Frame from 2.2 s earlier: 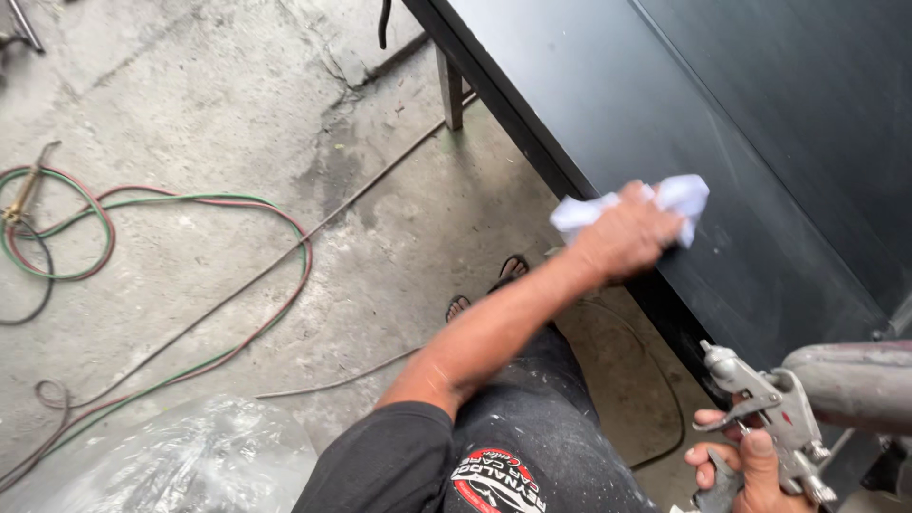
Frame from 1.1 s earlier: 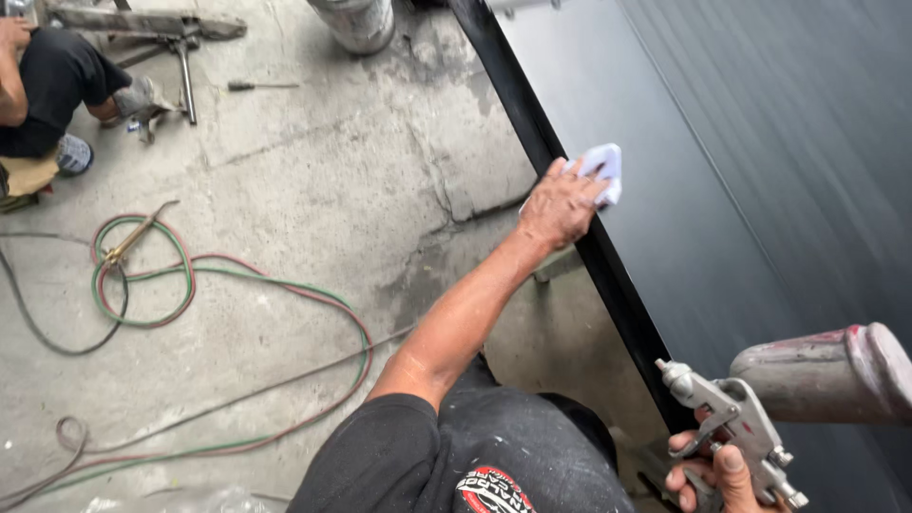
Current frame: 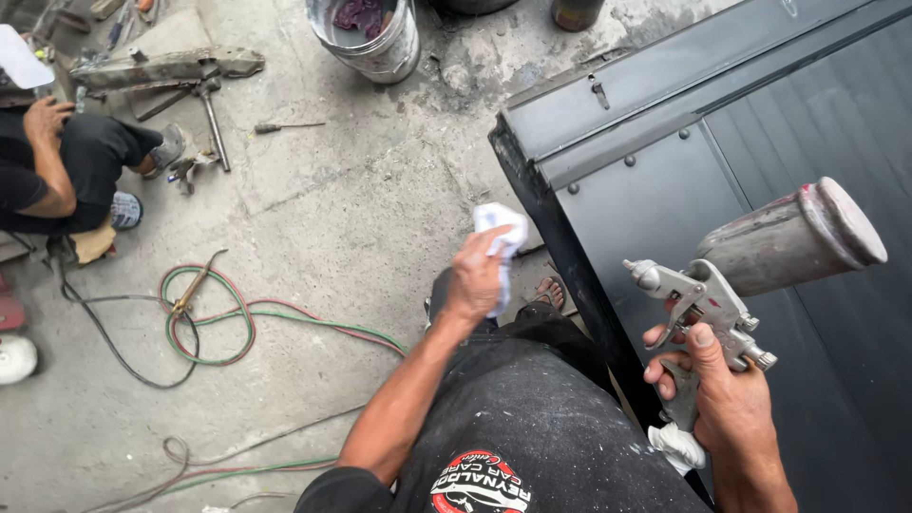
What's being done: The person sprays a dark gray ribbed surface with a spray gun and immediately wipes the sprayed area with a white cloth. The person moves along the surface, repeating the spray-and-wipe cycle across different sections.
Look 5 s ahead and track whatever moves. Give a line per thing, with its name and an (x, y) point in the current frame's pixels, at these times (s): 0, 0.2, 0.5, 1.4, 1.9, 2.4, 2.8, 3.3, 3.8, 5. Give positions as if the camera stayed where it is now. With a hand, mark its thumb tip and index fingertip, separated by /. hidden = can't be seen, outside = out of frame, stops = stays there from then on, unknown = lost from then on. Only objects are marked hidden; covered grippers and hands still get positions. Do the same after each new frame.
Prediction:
white cloth: (499, 245) (441, 246) (392, 160) (500, 90) (602, 108) (578, 165) (723, 78) (672, 51) (720, 87) (678, 148)
metal spray gun with paint cup: (727, 288) (711, 254) (693, 217) (597, 228) (572, 224) (506, 218) (513, 177) (527, 188) (555, 185) (669, 192)
left hand: (500, 249)/(507, 233) (434, 222)/(440, 211) (391, 133)/(401, 133) (508, 87)/(517, 97) (586, 118)/(597, 121) (555, 150)/(567, 171) (698, 79)/(703, 88) (678, 56)/(678, 68) (715, 90)/(715, 100) (641, 130)/(663, 164)
right hand: (699, 322)/(671, 307) (679, 281)/(658, 273) (661, 226)/(645, 229) (563, 207)/(561, 214) (534, 189)/(536, 205) (488, 171)/(480, 179) (514, 136)/(505, 145) (527, 136)/(516, 140) (559, 138)/(543, 139) (681, 151)/(662, 156)

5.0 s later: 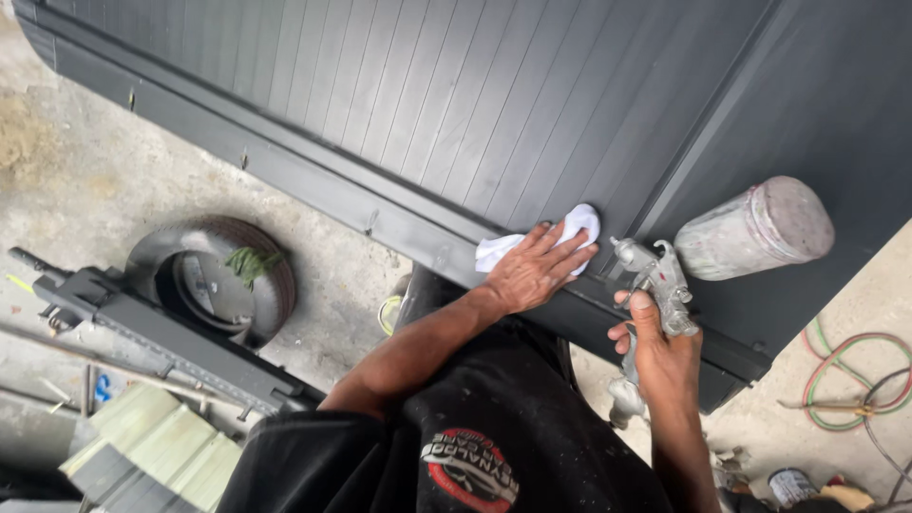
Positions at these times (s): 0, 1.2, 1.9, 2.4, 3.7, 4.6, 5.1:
white cloth: (563, 237) (378, 90) (418, 181) outside (468, 191) (479, 156) (472, 146)
metal spray gun with paint cup: (678, 271) outside (518, 100) (619, 91) outside outside outside
left hand: (573, 277)/(594, 245) (391, 123)/(383, 77) (428, 215)/(436, 169) outside (476, 217)/(493, 187) (483, 181)/(504, 148) (481, 171)/(499, 140)
right hand: (642, 291)/(634, 284) outside (502, 133)/(507, 150) (589, 131)/(582, 127) outside outside outside

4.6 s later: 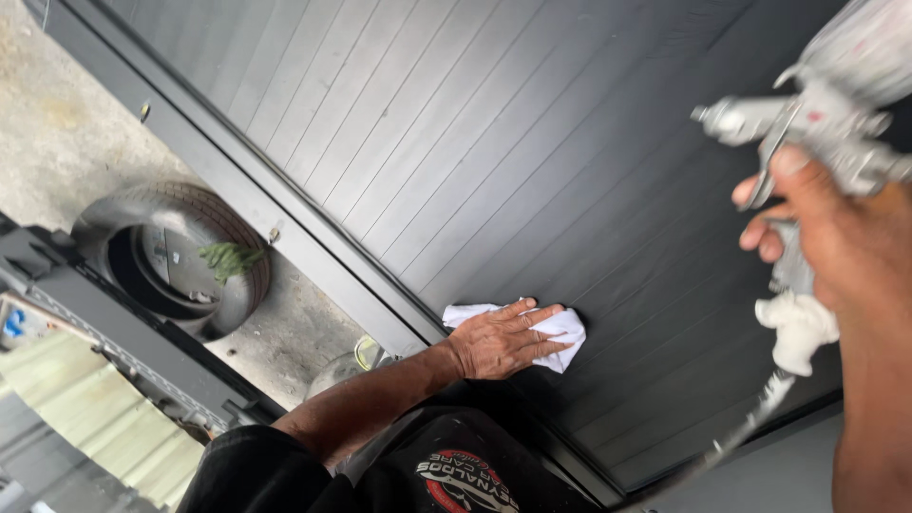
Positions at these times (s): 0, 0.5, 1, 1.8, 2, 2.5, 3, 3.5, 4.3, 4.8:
white cloth: (542, 333) (538, 325) (541, 325) (584, 224) (718, 4) (622, 194) (580, 260) (568, 259) (569, 262) (737, 113)
metal spray gun with paint cup: (826, 121) (880, 38) outside (823, 187) (885, 241) outside outside outside outside outside
left hand: (538, 361)/(570, 342) (541, 354)/(569, 335) (540, 350)/(569, 334) (588, 267)/(619, 221) (709, 81)/(750, 7) (617, 238)/(666, 190) (576, 298)/(615, 261) (568, 297)/(606, 260) (570, 298)/(605, 262) (727, 170)/(779, 109)
right hand: (785, 147)/(764, 148) outside outside/(895, 14) (788, 219)/(768, 219) (841, 260)/(812, 251) outside outside outside outside outside

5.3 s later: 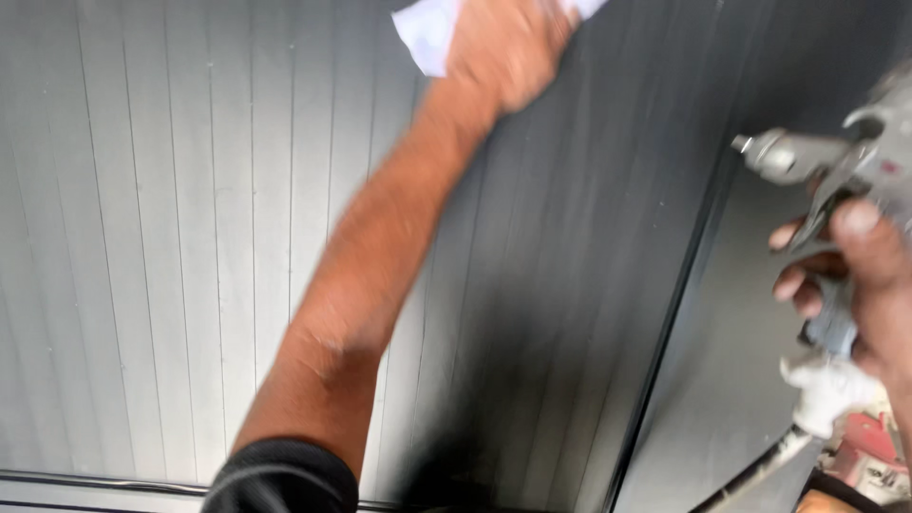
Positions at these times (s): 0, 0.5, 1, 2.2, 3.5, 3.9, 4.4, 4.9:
white cloth: (435, 31) (562, 461) (360, 141) (459, 438) (220, 422) (198, 354) (74, 61) (91, 92)
metal spray gun with paint cup: (869, 168) (815, 242) (681, 399) outside outside (265, 387) (288, 238) (426, 86)
left hand: (566, 34)/(543, 23) (563, 501)/(585, 478) (471, 128)/(460, 79) (477, 465)/(489, 442) (240, 455)/(243, 414) (219, 386)/(226, 344) (184, 36)/(178, 27) (134, 128)/(107, 61)
right hand: (844, 204)/(801, 205) (799, 301)/(776, 294) (666, 448)/(649, 410) outside outside (230, 426)/(256, 395) (263, 279)/(281, 262) (387, 61)/(382, 71)

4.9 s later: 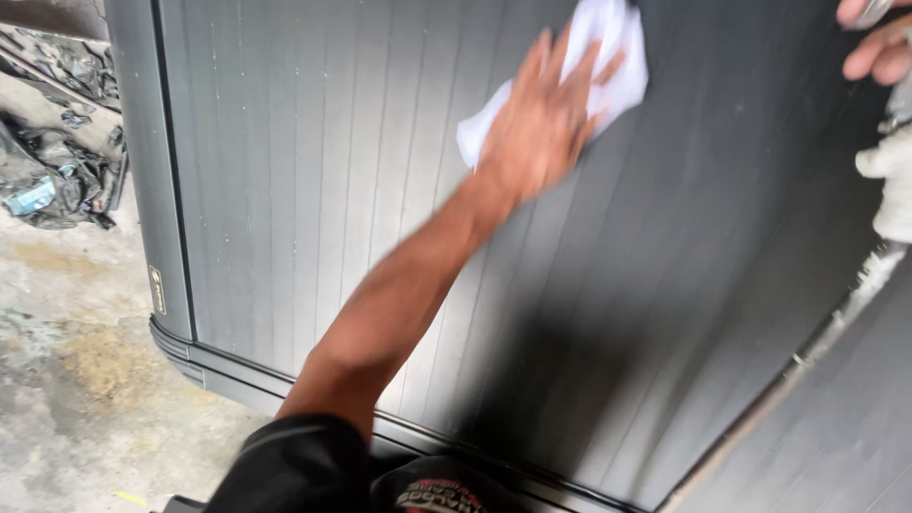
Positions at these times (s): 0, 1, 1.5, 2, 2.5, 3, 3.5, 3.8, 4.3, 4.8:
white cloth: (584, 74) (572, 169) (567, 211) (519, 313) (504, 373) (526, 74) (502, 413) (504, 416) (547, 300) (494, 87)
metal spray gun with paint cup: (895, 64) (854, 72) (829, 53) (805, 35) (719, 209) (829, 198) (763, 79) (700, 229) (719, 287) (807, 148)
right hand: (850, 33)/(802, 44) (828, 125)/(791, 132) outside/(805, 1) (791, 75)/(765, 88) (714, 267)/(723, 294) (823, 255)/(797, 244) (753, 120)/(718, 124) (685, 284)/(682, 285) (694, 336)/(688, 326) (811, 72)/(782, 110)

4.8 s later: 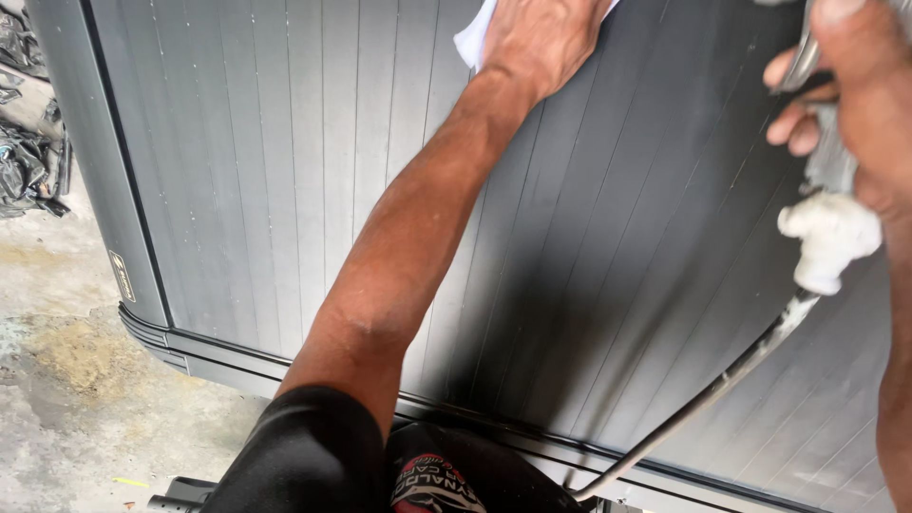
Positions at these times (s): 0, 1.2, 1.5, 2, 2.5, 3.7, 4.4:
white cloth: (477, 34) (550, 213) (478, 331) (471, 357) (474, 124) (464, 387) (442, 408)
metal spray gun with paint cup: (824, 86) outside (730, 37) (642, 240) (735, 191) (691, 147) (575, 340)
left hand: (589, 13)/(586, 3) (557, 237)/(581, 192) (483, 353)/(501, 328) (477, 377)/(495, 354) (569, 140)/(591, 79) (471, 410)/(491, 391) (450, 435)/(469, 415)
right hand: outside/(796, 44) outside (732, 74)/(711, 103) (627, 287)/(641, 304) (743, 250)/(738, 235) (685, 192)/(679, 194) (558, 393)/(576, 382)

